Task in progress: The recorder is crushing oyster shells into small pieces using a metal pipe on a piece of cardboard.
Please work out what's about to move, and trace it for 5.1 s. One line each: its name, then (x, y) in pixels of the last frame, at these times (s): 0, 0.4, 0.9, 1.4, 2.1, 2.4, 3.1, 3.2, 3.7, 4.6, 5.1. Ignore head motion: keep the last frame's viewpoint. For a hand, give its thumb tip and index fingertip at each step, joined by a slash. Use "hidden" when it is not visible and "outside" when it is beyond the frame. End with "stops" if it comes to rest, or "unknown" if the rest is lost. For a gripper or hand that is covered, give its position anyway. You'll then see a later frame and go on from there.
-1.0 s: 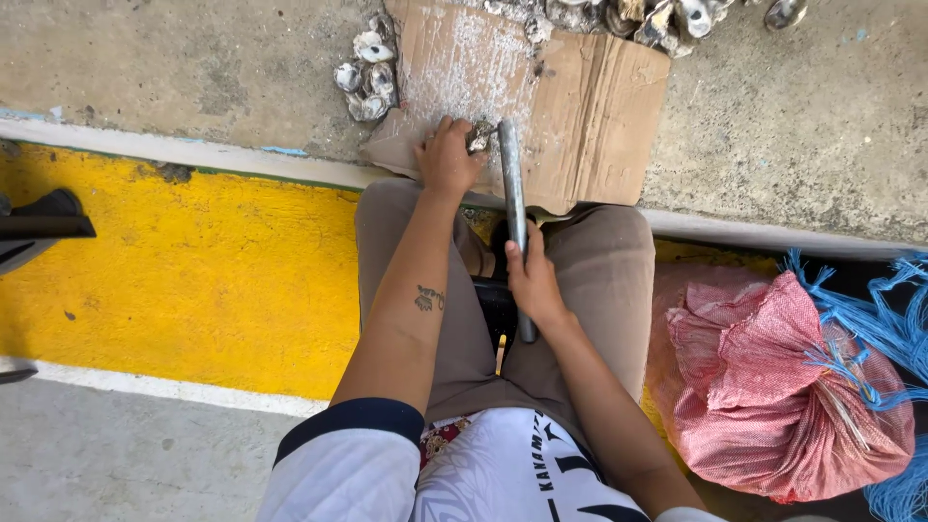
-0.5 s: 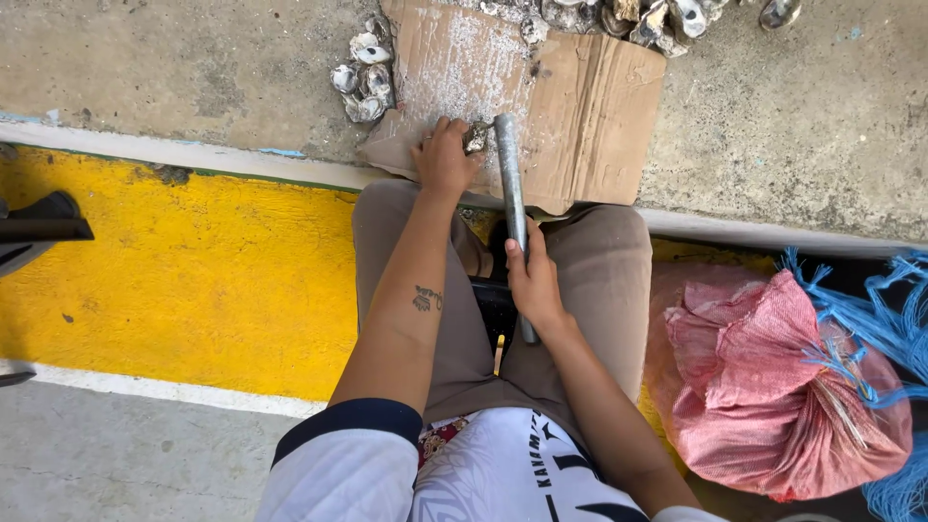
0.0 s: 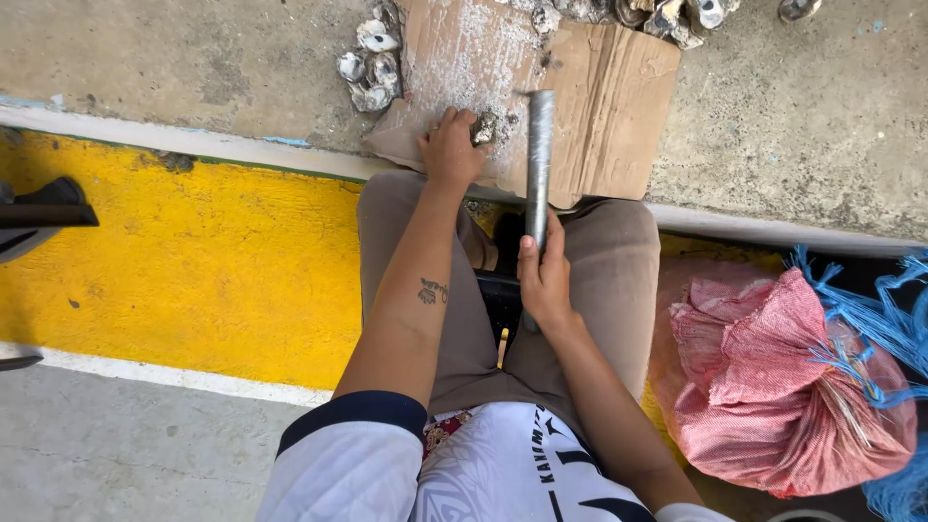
gray metal pipe with a nail at the tip: (536, 207) (541, 208) (535, 207) (519, 215) (535, 207) (544, 206) (565, 217) (563, 220) (566, 232) (528, 219) (530, 220)
gray and white oyster shell: (483, 129) (484, 128) (486, 126) (484, 129) (484, 128) (483, 128) (487, 118) (485, 111) (470, 131) (481, 130) (479, 134)
left hand: (489, 152)/(473, 122) (490, 153)/(474, 123) (491, 151)/(475, 121) (489, 150)/(474, 122) (491, 149)/(475, 120) (490, 151)/(474, 122) (495, 137)/(483, 103) (496, 130)/(485, 97) (451, 111)/(490, 107) (488, 147)/(477, 122) (487, 148)/(472, 127)
right hand: (525, 237)/(543, 209) (528, 238)/(546, 209) (521, 236)/(541, 208) (517, 235)/(533, 209) (521, 235)/(541, 208) (533, 231)/(550, 205) (558, 223)/(561, 208) (558, 225)/(559, 211) (563, 233)/(561, 221) (523, 235)/(536, 212) (525, 238)/(540, 213)

